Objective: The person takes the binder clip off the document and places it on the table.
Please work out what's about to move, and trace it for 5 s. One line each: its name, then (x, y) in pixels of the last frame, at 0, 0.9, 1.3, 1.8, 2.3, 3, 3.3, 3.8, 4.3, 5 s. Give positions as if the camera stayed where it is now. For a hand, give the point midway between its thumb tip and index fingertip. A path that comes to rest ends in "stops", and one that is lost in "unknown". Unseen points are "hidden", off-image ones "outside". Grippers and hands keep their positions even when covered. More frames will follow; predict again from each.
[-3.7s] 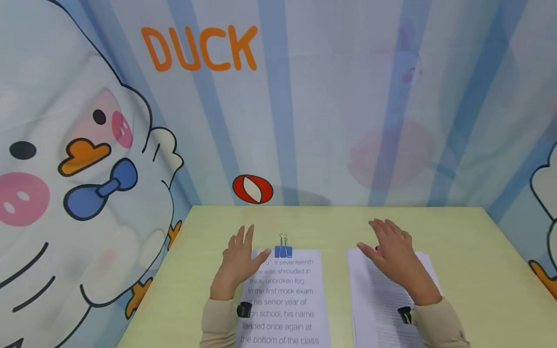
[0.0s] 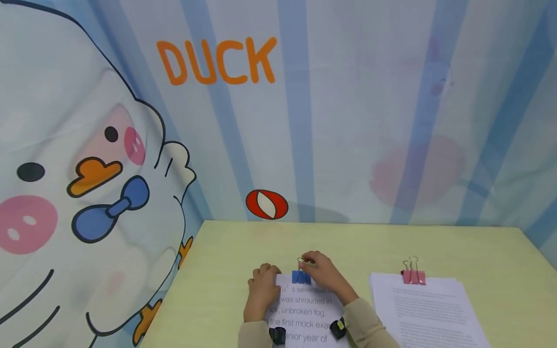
blue binder clip: (301, 276) (299, 277) (301, 276) (302, 267) (304, 260) (317, 258) (326, 261) (343, 275) (352, 286) (357, 299)
right hand: (298, 254) (293, 253) (294, 254) (298, 245) (302, 239) (314, 233) (323, 236) (337, 248) (343, 257) (348, 271)

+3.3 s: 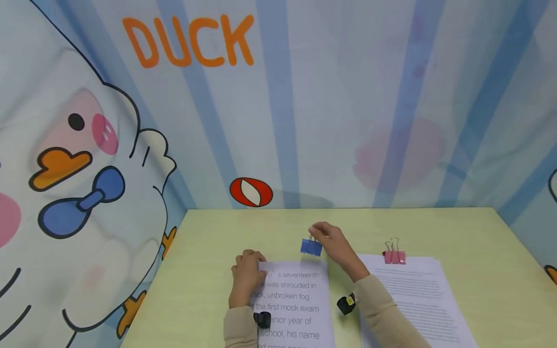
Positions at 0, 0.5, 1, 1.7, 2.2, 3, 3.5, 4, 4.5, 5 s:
blue binder clip: (311, 247) (327, 260) (335, 270) (340, 282) (341, 286) stops
left hand: (266, 260) (266, 261) (266, 260) (266, 261) (267, 261) (267, 256) (272, 247) (282, 241) (300, 245) (332, 257)
right hand: (308, 223) (322, 234) (328, 243) (332, 256) (333, 260) (334, 254) (338, 247) (360, 233) (382, 228) (406, 227)

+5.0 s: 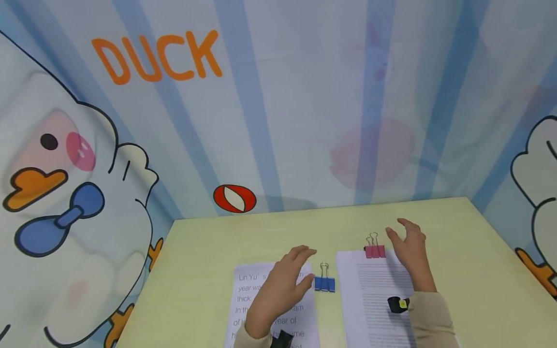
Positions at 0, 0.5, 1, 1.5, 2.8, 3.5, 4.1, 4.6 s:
pink binder clip: (375, 251) (375, 251) (375, 251) (375, 251) (376, 251) (377, 251) (375, 251) (379, 263)
left hand: (311, 255) (336, 271) (353, 297) (354, 311) stops
right hand: (384, 221) (384, 225) (380, 226) (370, 229) (367, 240) (371, 231) (366, 231) (369, 225)

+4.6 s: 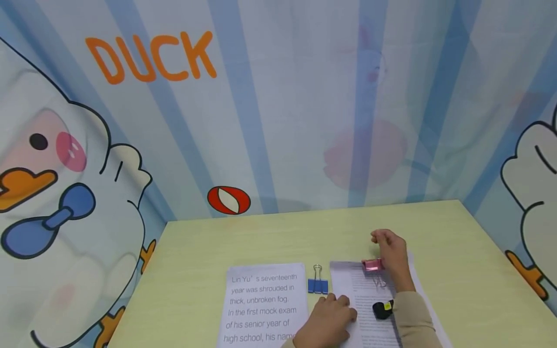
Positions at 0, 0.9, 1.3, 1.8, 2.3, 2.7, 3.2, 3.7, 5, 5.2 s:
pink binder clip: (372, 265) (371, 250) (371, 249) (371, 243) (375, 241) (381, 240) (392, 245) (406, 249) (445, 280) (446, 282)
right hand: (363, 227) (360, 235) (360, 233) (361, 228) (367, 225) (374, 223) (383, 225) (396, 226) (428, 250) (428, 253)

